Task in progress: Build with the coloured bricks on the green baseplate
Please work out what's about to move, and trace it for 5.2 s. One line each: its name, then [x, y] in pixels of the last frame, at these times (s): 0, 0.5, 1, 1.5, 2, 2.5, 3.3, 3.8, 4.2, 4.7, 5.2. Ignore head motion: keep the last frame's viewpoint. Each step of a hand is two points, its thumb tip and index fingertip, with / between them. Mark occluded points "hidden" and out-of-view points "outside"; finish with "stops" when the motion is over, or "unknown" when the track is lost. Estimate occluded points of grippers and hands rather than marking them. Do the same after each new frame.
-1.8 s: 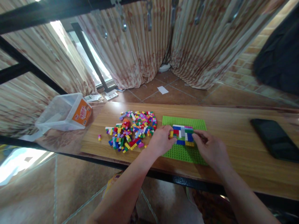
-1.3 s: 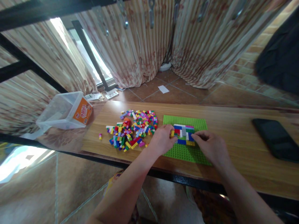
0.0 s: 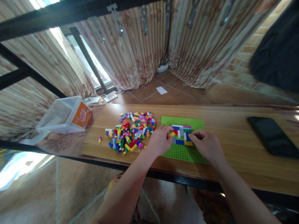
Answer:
yellow brick: [172, 134] [174, 136] [174, 136] [178, 139] [176, 136] [175, 136] [173, 135] [173, 136] [174, 137] [173, 133] [170, 133]
left hand: [169, 137]/[174, 133] [172, 138]/[172, 139] [174, 138]/[173, 138] [180, 142]/[177, 141] [176, 141]/[176, 136] [174, 139]/[176, 135] [173, 139]/[176, 135] [180, 142]/[179, 133] [178, 140]/[178, 134] [174, 136]/[177, 133] [171, 136]/[172, 133]

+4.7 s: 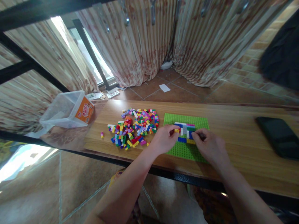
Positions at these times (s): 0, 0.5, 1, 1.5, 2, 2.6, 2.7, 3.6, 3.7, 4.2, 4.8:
left hand: [177, 134]/[181, 131] [174, 134]/[175, 131] [182, 137]/[177, 130] [186, 138]/[176, 129] [184, 141]/[179, 133] [177, 138]/[177, 132] [176, 138]/[177, 132] [177, 137]/[179, 132] [176, 137]/[180, 132] [176, 135]/[175, 129] [180, 133]/[174, 130]

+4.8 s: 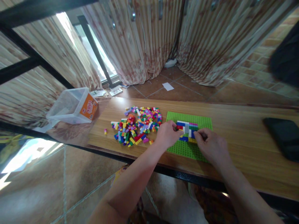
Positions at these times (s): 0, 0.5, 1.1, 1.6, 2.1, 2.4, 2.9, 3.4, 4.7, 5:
left hand: [183, 132]/[177, 129] [184, 132]/[177, 131] [184, 138]/[177, 130] [184, 135]/[180, 130] [133, 118]/[136, 114] [130, 118]/[134, 117] [132, 120]/[135, 116] [137, 120]/[138, 119] [121, 119]/[121, 115] [125, 118]/[127, 114]

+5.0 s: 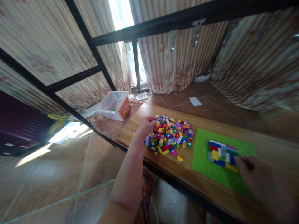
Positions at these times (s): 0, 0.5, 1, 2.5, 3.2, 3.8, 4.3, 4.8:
red brick: hidden [202, 137] [216, 149] [213, 145] [216, 148] [220, 148] stops
white, yellow and blue brick cluster: hidden [194, 138] [207, 154] [203, 149] [203, 153] hidden hidden hidden
left hand: [156, 124]/[159, 120] [192, 137]/[196, 134] [219, 147]/[214, 150] [206, 145]/[207, 146] [214, 144]/[212, 152] [170, 124]/[170, 128] [162, 124]/[162, 126] [162, 129]/[166, 126]
right hand: [235, 159]/[237, 164] [221, 149]/[218, 145] [211, 152]/[210, 146] [215, 147]/[211, 142] [216, 148]/[216, 143] [222, 147]/[220, 144] stops

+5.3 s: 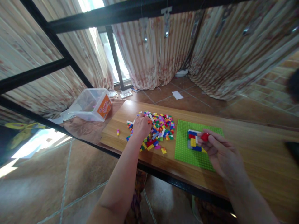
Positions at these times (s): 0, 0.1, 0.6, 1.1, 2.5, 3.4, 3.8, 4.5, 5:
red brick: [205, 137] [208, 136] [197, 136] [196, 137] hidden [198, 145] [197, 144] [200, 143] [200, 142]
orange brick: hidden hidden [182, 132] [190, 136] [189, 142] [193, 143] [192, 143] [190, 147] [190, 147]
left hand: [148, 123]/[150, 123] [149, 122]/[150, 120] [181, 136]/[184, 133] [189, 140]/[192, 136] [192, 146]/[191, 142] [196, 148]/[196, 143] [195, 148]/[194, 143] [192, 149]/[198, 145] [192, 149]/[197, 144]
right hand: [208, 136]/[205, 131] [211, 136]/[209, 131] [196, 138]/[195, 131] [194, 139]/[192, 132] [215, 138]/[212, 134] [200, 147]/[196, 144] [199, 147]/[195, 142] [199, 145]/[196, 140] [198, 143]/[197, 137]

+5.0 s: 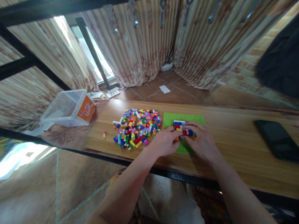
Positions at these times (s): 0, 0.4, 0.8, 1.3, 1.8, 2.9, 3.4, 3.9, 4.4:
orange brick: [177, 139] [173, 136] [176, 141] [173, 137] [170, 134] [188, 137] [191, 137] [189, 136] [189, 136]
left hand: [178, 140]/[182, 134] [175, 138]/[177, 131] [178, 143]/[183, 134] [179, 144]/[183, 135] [172, 137]/[175, 128] [186, 139]/[190, 131] [173, 131]/[175, 124] [184, 132]/[178, 122] [188, 133]/[176, 120]
right hand: [183, 134]/[182, 128] [187, 131]/[186, 123] [186, 131]/[185, 124] [186, 130]/[184, 125] [199, 126]/[198, 121] [189, 141]/[186, 137] [194, 140]/[191, 137] [190, 138]/[189, 134] [192, 135]/[192, 133]

